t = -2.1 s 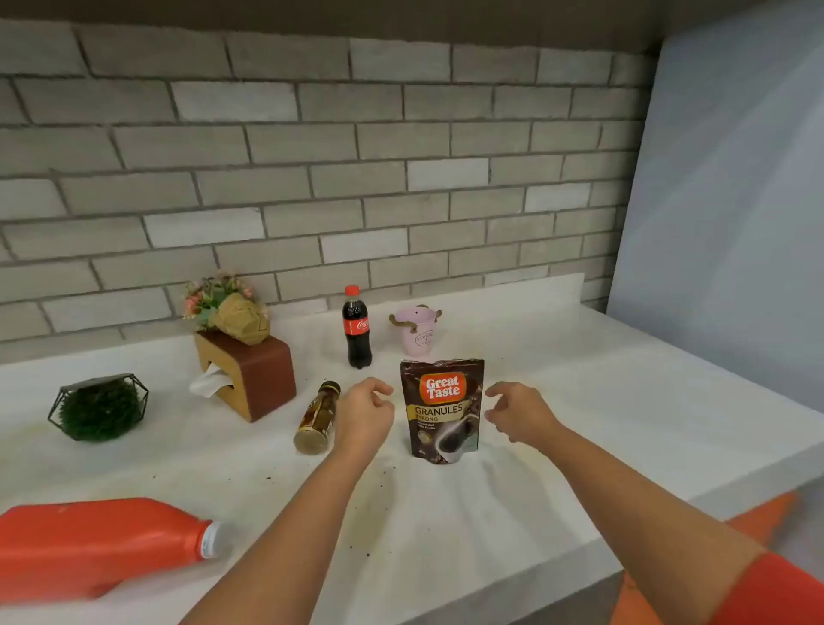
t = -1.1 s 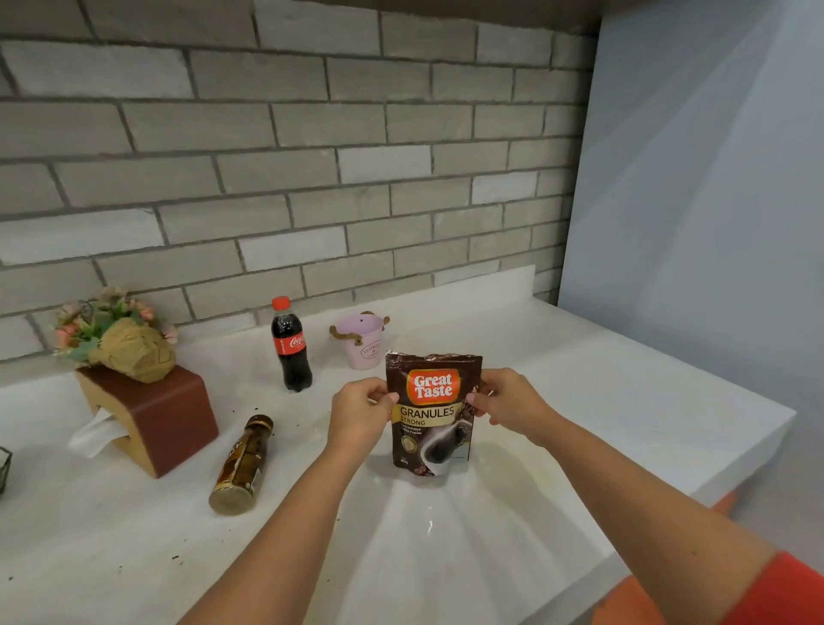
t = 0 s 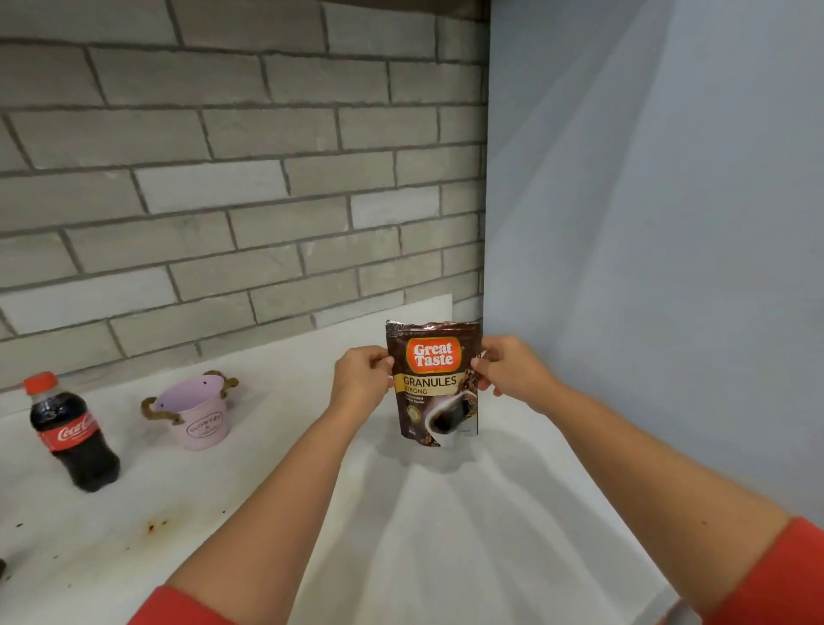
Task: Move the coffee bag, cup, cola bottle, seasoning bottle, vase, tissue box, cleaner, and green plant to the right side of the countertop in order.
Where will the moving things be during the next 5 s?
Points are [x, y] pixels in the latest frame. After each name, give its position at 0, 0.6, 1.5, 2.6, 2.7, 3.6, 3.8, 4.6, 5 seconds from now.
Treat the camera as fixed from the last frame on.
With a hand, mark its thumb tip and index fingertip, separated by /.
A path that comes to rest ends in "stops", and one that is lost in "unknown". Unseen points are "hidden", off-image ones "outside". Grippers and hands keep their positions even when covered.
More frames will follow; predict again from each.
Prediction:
brown Great Taste coffee bag: [435, 383] [455, 329] [454, 311] stops
pink cup with rope handles: [194, 411] [194, 411] [194, 411] [194, 411] [194, 411] [200, 404] [212, 400] [384, 334] [413, 333]
left hand: [382, 356]/[393, 359] [434, 319]/[421, 318] [430, 325]/[427, 326] [275, 382]/[269, 366] [245, 394]/[237, 379] [200, 422]/[179, 403] [208, 414]/[190, 399] [380, 342]/[370, 327] [412, 340]/[400, 325]
right hand: [473, 357]/[464, 349] [485, 308]/[477, 313] [474, 303]/[473, 305] [356, 380]/[352, 389] [318, 389]/[311, 394] [228, 416]/[216, 393] [244, 395]/[235, 396] [402, 330]/[401, 328] [430, 327]/[428, 327]

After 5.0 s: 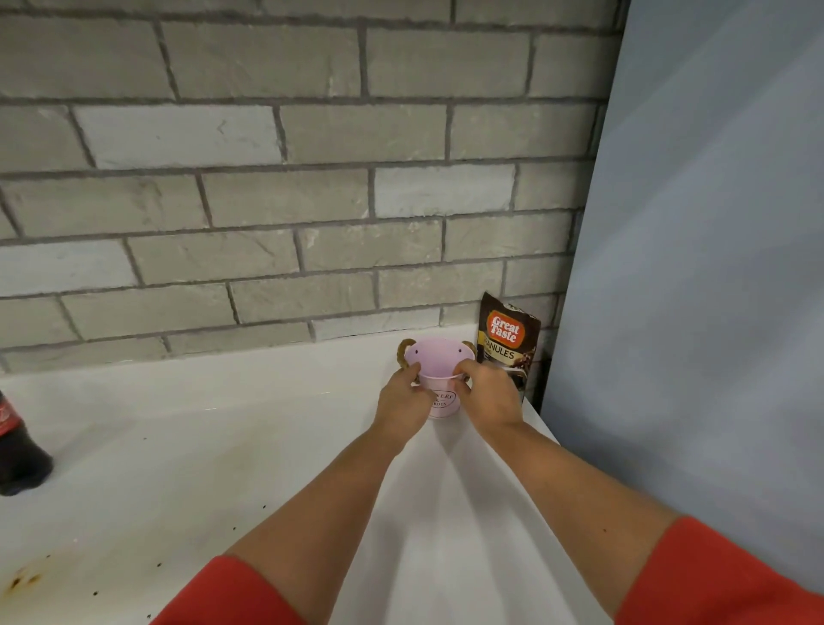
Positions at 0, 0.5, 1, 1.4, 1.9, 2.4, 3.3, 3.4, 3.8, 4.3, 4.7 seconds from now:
Coca-Cola bottle: [15, 447] [15, 447] [15, 447] [15, 447] [15, 447] outside [36, 421] [69, 422] [290, 426] [485, 408] [525, 389]
left hand: [425, 391]/[418, 362] [427, 395]/[420, 360] [404, 395]/[386, 350] [317, 404]/[310, 365] [82, 392]/[82, 346] outside [10, 362]/[19, 339] [50, 354]/[60, 330] [282, 360]/[293, 330] [488, 351]/[473, 329] [493, 368]/[510, 376]
right hand: [458, 376]/[457, 373] [456, 372]/[458, 365] [461, 374]/[454, 348] [375, 401]/[363, 397] [200, 458]/[189, 447] [124, 518]/[121, 473] [100, 507]/[120, 453] [106, 497]/[142, 427] [248, 478]/[300, 420] [453, 447]/[487, 400] [497, 423]/[523, 384]

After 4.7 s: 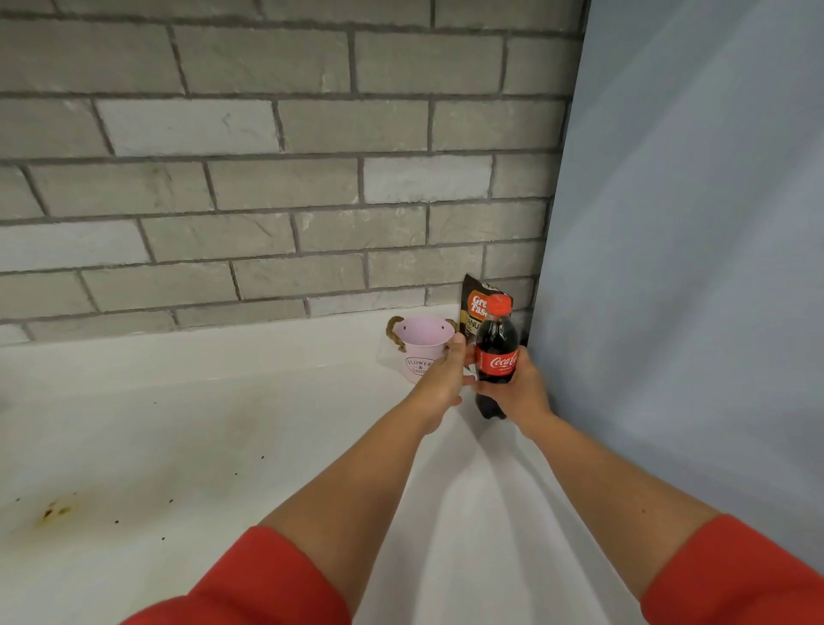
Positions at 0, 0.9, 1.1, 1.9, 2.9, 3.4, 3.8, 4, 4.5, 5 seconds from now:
brown seasoning bottle: outside outside outside outside outside outside [71, 446] [176, 430] [423, 407] [507, 398]
left hand: [463, 332]/[481, 343] [466, 339]/[470, 341] [452, 361]/[455, 356] [58, 479]/[90, 460] outside outside [50, 494]/[43, 433] [161, 477]/[153, 416] [420, 452]/[412, 398] [501, 448]/[500, 398]
right hand: [471, 386]/[496, 353] [465, 397]/[497, 366] [472, 407]/[507, 393] [155, 493]/[150, 494] outside outside outside/[51, 453] [97, 459]/[156, 438] [384, 426]/[419, 394] [476, 414]/[506, 383]

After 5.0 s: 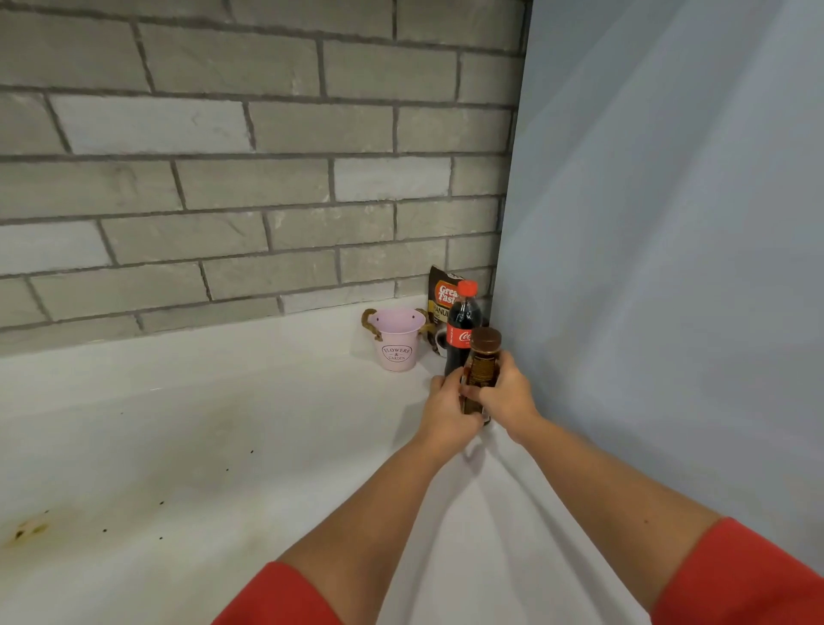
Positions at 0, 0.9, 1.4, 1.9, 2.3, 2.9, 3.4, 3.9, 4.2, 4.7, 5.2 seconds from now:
woven vase with pink flowers: outside outside outside outside outside outside outside outside outside outside [147, 362]
left hand: [481, 413]/[476, 370] [478, 412]/[475, 365] [403, 421]/[400, 387] [162, 461]/[182, 425] outside outside outside outside outside outside [140, 362]/[196, 371]
right hand: [456, 387]/[479, 358] [466, 399]/[493, 376] [412, 431]/[420, 439] [198, 464]/[220, 462] outside/[2, 527] outside outside outside outside outside [148, 459]/[193, 368]

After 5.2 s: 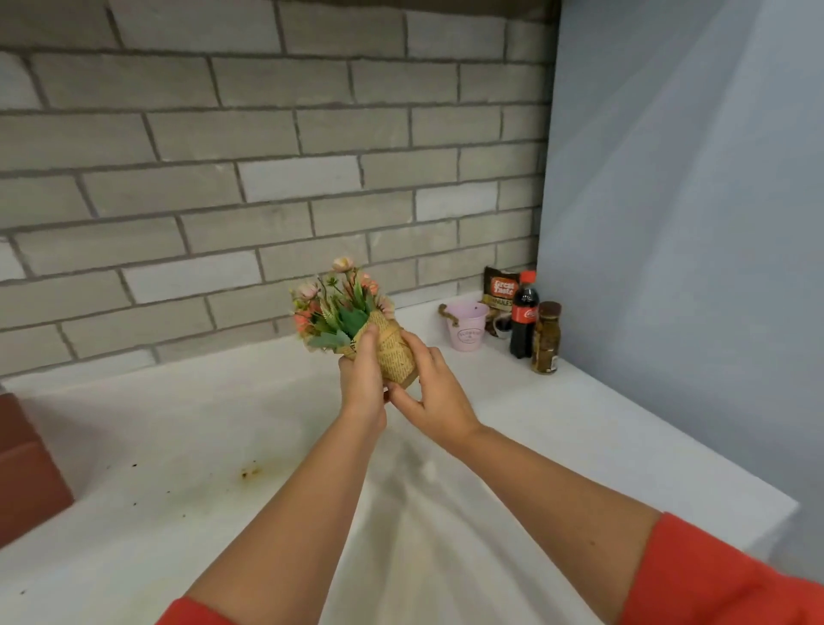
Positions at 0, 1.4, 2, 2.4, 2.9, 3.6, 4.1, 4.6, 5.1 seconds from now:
woven vase with pink flowers: [360, 330] [508, 330] stops
brown tissue box with wooden lid: [26, 470] [26, 470] [26, 470] [26, 470] [26, 470] [26, 470] outside outside outside
left hand: [372, 324]/[380, 338] [523, 349]/[493, 339] [523, 350]/[481, 340] [477, 357]/[460, 357] [348, 398]/[349, 396] [27, 513]/[41, 497] outside outside outside
right hand: [389, 382]/[403, 325] [515, 373]/[516, 345] [511, 385]/[516, 355] [497, 389]/[501, 387] [384, 426]/[377, 417] [155, 481]/[156, 466] outside outside outside/[7, 426]

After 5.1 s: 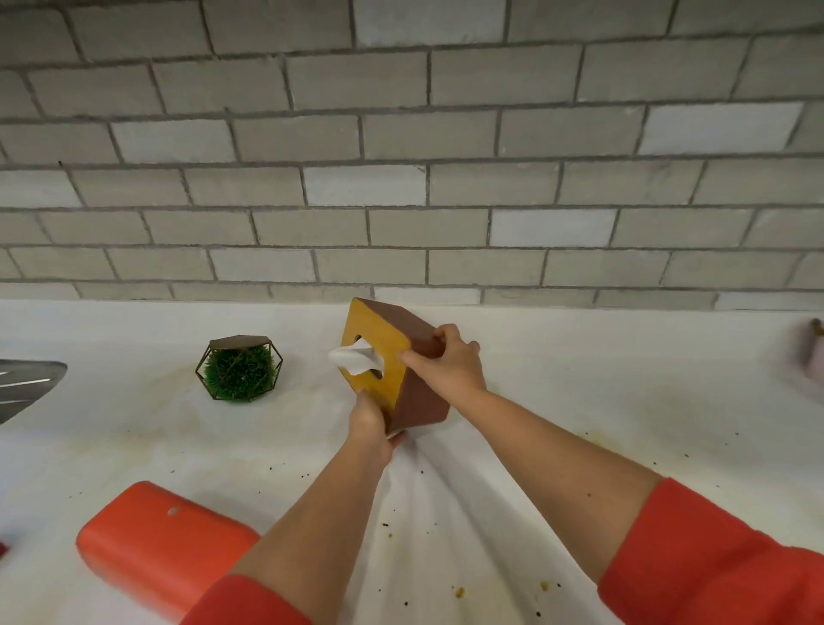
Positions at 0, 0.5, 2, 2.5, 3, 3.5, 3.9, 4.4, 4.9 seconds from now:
brown tissue box with wooden lid: [394, 365] [551, 375] outside outside outside outside outside outside hidden
left hand: [367, 390]/[389, 388] [524, 400]/[542, 400] outside outside outside outside outside outside [577, 486]/[581, 485]
right hand: [401, 352]/[431, 334] [589, 368]/[613, 349] outside outside outside outside outside outside [662, 473]/[647, 478]

